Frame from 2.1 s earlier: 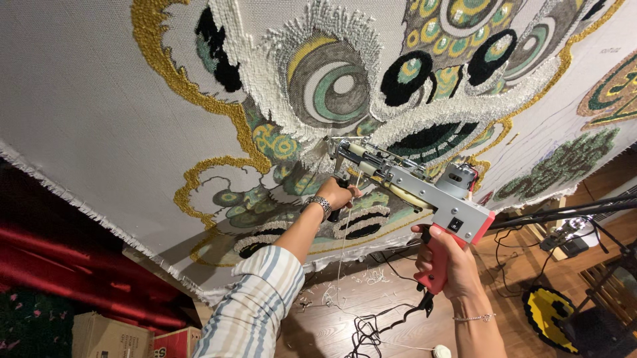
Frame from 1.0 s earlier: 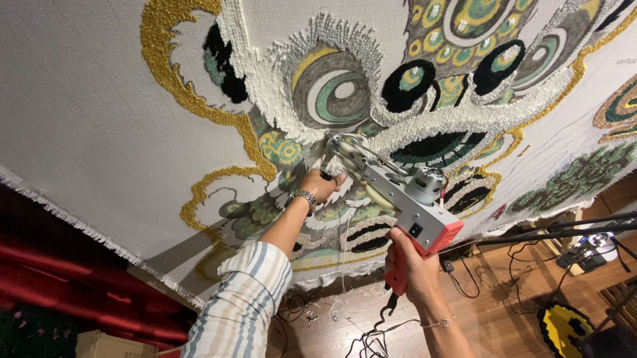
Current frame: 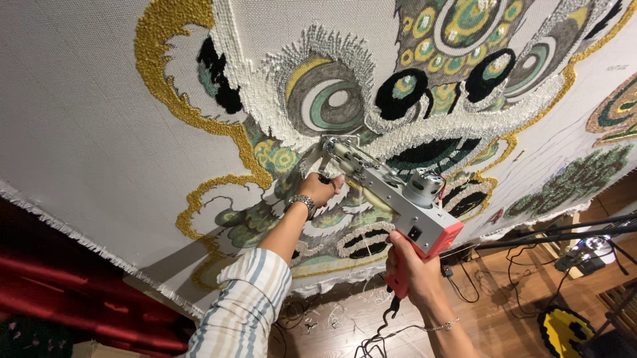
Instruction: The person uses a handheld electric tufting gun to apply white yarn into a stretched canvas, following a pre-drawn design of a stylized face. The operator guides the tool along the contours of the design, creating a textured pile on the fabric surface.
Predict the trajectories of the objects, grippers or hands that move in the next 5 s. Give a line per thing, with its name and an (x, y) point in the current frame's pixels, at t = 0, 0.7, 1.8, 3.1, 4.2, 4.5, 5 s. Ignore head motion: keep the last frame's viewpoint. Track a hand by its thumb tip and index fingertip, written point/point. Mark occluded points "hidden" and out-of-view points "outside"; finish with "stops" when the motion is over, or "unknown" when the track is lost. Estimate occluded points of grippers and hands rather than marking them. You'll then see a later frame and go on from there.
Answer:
silver and red electric tufting gun: (405, 204) (416, 208) (443, 217) (436, 212) (403, 205) stops
left hand: (345, 177)/(334, 194) (355, 185)/(353, 185) (369, 205)/(374, 206) (364, 203)/(367, 205) (339, 182)/(331, 194) stops
right hand: (395, 236)/(391, 240) (410, 242)/(401, 240) (451, 253)/(430, 249) (440, 243)/(421, 243) (394, 236)/(395, 242) stops

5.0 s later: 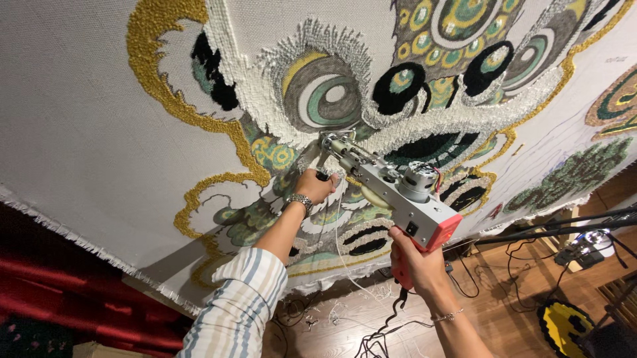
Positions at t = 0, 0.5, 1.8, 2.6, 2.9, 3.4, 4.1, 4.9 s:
silver and red electric tufting gun: (402, 201) (403, 201) (458, 218) (445, 216) (443, 215) (430, 207) (401, 198) (403, 200)
left hand: (337, 176)/(330, 189) (338, 176)/(330, 188) (382, 204)/(379, 205) (363, 211)/(371, 214) (363, 209)/(369, 213) (366, 197)/(361, 202) (349, 180)/(346, 187) (346, 176)/(342, 187)
right hand: (395, 231)/(397, 238) (396, 234)/(398, 241) (468, 259)/(442, 249) (455, 253)/(429, 250) (452, 251)/(427, 248) (437, 240)/(419, 236) (395, 233)/(397, 240) (395, 233)/(396, 238)

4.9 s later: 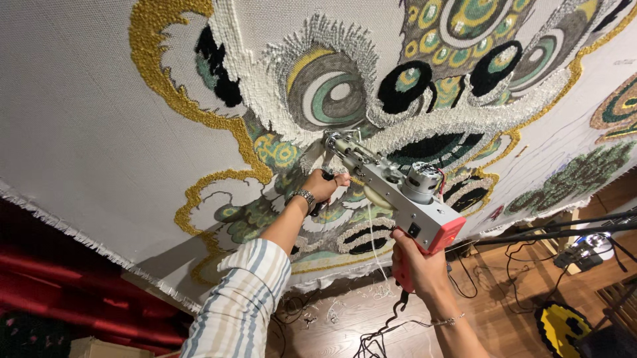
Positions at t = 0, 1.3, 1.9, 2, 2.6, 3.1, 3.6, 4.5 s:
silver and red electric tufting gun: (406, 200) (434, 210) (462, 218) (457, 216) (446, 213) (437, 207) (408, 202) (408, 199)
left hand: (348, 174)/(344, 185) (371, 189)/(366, 181) (384, 199)/(383, 198) (381, 198)/(382, 197) (379, 201)/(374, 204) (370, 197)/(368, 199) (348, 181)/(347, 186) (344, 177)/(340, 187)
right hand: (398, 234)/(398, 238) (435, 246)/(424, 239) (472, 259)/(445, 248) (466, 257)/(440, 249) (454, 250)/(430, 244) (443, 241)/(422, 238) (401, 233)/(398, 234) (402, 231)/(398, 236)

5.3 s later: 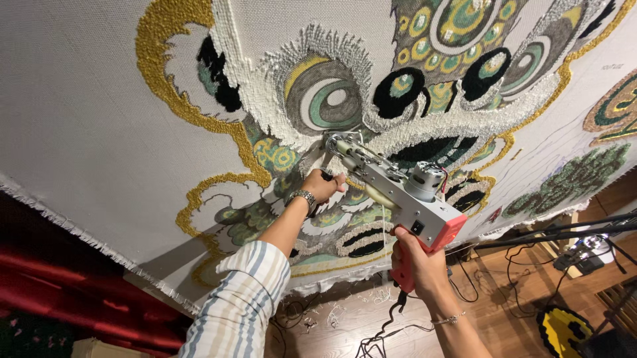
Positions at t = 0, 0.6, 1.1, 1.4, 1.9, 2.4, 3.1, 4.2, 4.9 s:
silver and red electric tufting gun: (408, 201) (431, 203) (469, 212) (453, 214) (445, 209) (442, 205) (406, 198) (407, 201) (413, 202)
left hand: (344, 177)/(338, 191) (365, 186)/(359, 176) (388, 199)/(387, 201) (380, 201)/(382, 204) (368, 205)/(372, 208) (371, 199)/(371, 203) (347, 178)/(343, 188) stops
right hand: (400, 231)/(397, 237) (433, 238)/(417, 232) (478, 250)/(448, 240) (465, 250)/(437, 243) (456, 243)/(429, 241) (450, 238)/(426, 236) (399, 232)/(400, 236) (402, 233)/(402, 237) (407, 235)/(406, 236)

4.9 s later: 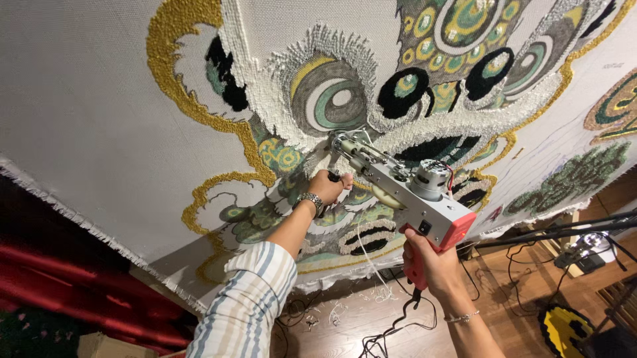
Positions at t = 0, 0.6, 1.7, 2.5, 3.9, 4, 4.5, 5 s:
silver and red electric tufting gun: (415, 201) (464, 213) (443, 211) (423, 199) (406, 203) stops
left hand: (352, 176)/(345, 188) (388, 199)/(386, 202) (370, 206)/(372, 211) (359, 190)/(356, 195) (337, 181)/(331, 192) stops
right hand: (410, 234)/(409, 235) (477, 252)/(450, 243) (453, 247)/(428, 245) (426, 234)/(412, 232) (400, 231)/(398, 237) stops

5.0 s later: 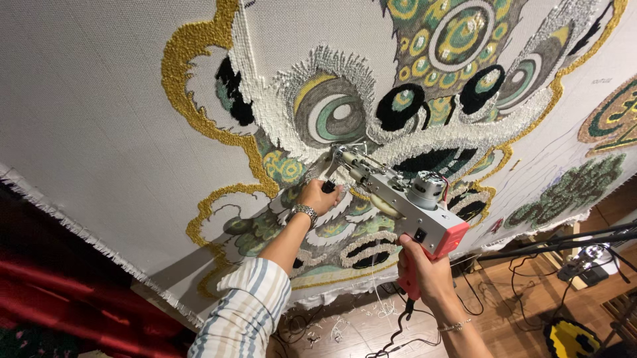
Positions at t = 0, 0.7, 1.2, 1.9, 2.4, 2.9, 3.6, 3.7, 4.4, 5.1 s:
silver and red electric tufting gun: (410, 208) (428, 208) (472, 222) (450, 222) (443, 215) (425, 210) (418, 209) stops
left hand: (343, 188)/(336, 200) (368, 194)/(360, 187) (389, 208)/(392, 209) (374, 217)/(376, 220) (368, 212)/(371, 216) (363, 200)/(362, 202) (356, 203)/(356, 207) (355, 204)/(356, 208) (352, 192)/(347, 207) (351, 189)/(347, 203)
right hand: (405, 240)/(402, 244) (427, 241)/(416, 236) (482, 260)/(459, 252) (460, 258)/(435, 254) (452, 248)/(430, 247) (425, 242)/(414, 241) (415, 241)/(406, 239) (416, 241)/(406, 239) (408, 241)/(407, 248) (409, 240)/(408, 245)

